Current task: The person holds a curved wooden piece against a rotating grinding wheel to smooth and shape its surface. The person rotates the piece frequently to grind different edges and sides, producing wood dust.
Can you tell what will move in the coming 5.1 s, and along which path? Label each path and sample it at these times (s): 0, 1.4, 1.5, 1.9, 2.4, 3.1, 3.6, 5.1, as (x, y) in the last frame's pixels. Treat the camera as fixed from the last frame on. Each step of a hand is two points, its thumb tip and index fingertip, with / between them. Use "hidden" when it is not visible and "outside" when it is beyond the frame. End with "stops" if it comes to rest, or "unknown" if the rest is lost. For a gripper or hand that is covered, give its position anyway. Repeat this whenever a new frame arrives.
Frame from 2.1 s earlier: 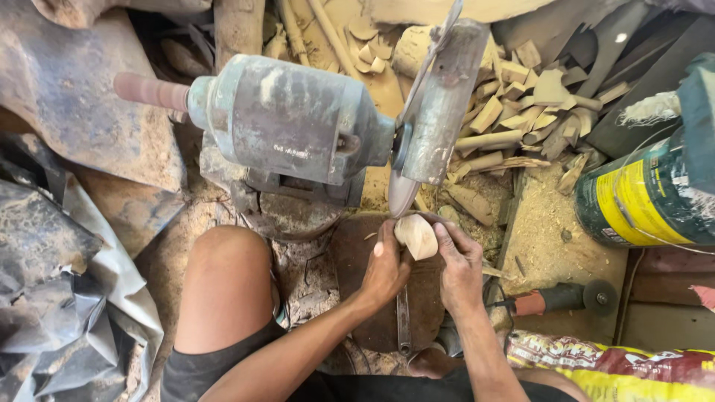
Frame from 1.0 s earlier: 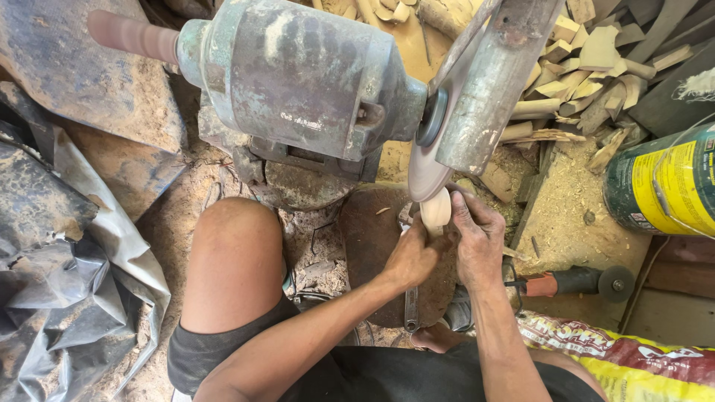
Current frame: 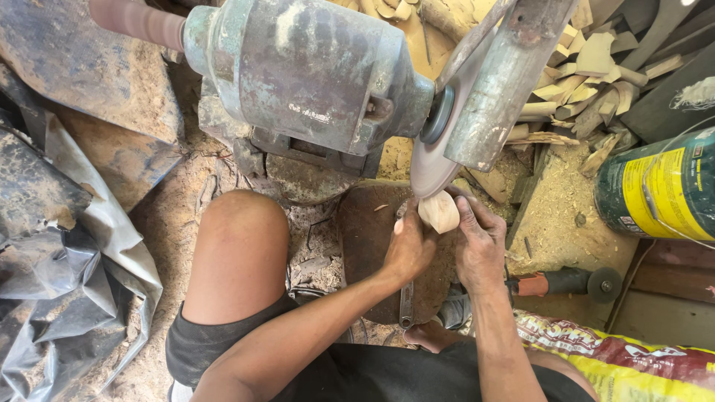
curved pale wooden piece: (438, 213) (446, 216) (444, 214) (433, 212) (433, 215) (424, 213) stops
left hand: (432, 230)/(412, 195) (441, 245)/(415, 217) (444, 242)/(415, 214) (449, 241)/(428, 232) (452, 248)/(444, 247) (425, 252)/(425, 248) (416, 249)/(393, 250) (425, 245)/(420, 243)
right hand: (462, 203)/(448, 189) (480, 205)/(464, 195) (477, 206)/(461, 192) (456, 200)/(444, 180) (455, 190)/(443, 173) (455, 193)/(451, 173) (461, 207)/(451, 184) (459, 188)/(447, 172)

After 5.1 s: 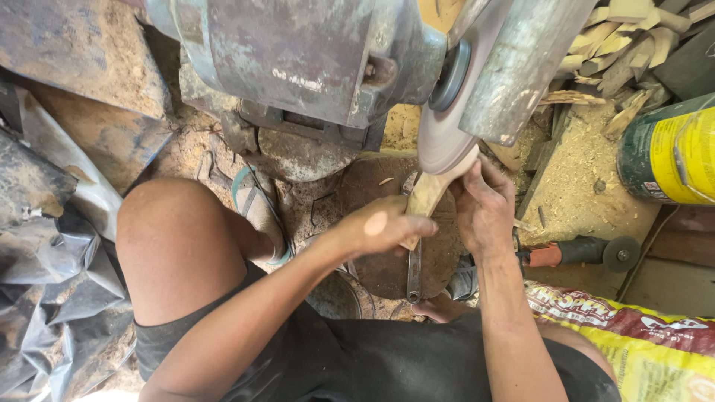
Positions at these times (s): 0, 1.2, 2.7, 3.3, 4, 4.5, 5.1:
curved pale wooden piece: (431, 189) (425, 189) (417, 188) (412, 184) (405, 189) (413, 188) (411, 184)
left hand: (433, 229)/(427, 224) (428, 222)/(409, 232) (412, 219)/(394, 208) (405, 208)/(387, 216) (388, 230)/(365, 210) (403, 228)/(377, 209) (413, 207)/(393, 217)
right hand: (472, 166)/(458, 146) (457, 173)/(458, 135) (449, 181)/(449, 151) (445, 176)/(449, 155) (425, 203)/(423, 176) (440, 198)/(439, 162) (447, 175)/(452, 151)

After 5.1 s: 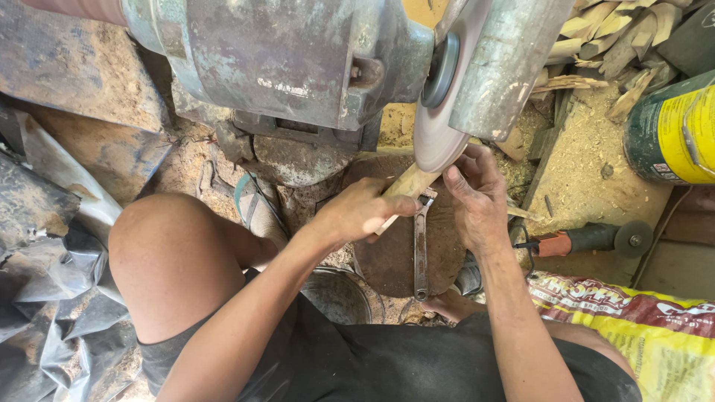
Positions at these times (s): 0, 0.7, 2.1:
curved pale wooden piece: (412, 183) (410, 181) (410, 228)
left hand: (415, 207)/(395, 217) (407, 204)/(394, 214) (352, 219)/(379, 187)
right hand: (448, 172)/(452, 147) (445, 172)/(453, 156) (446, 261)/(430, 220)

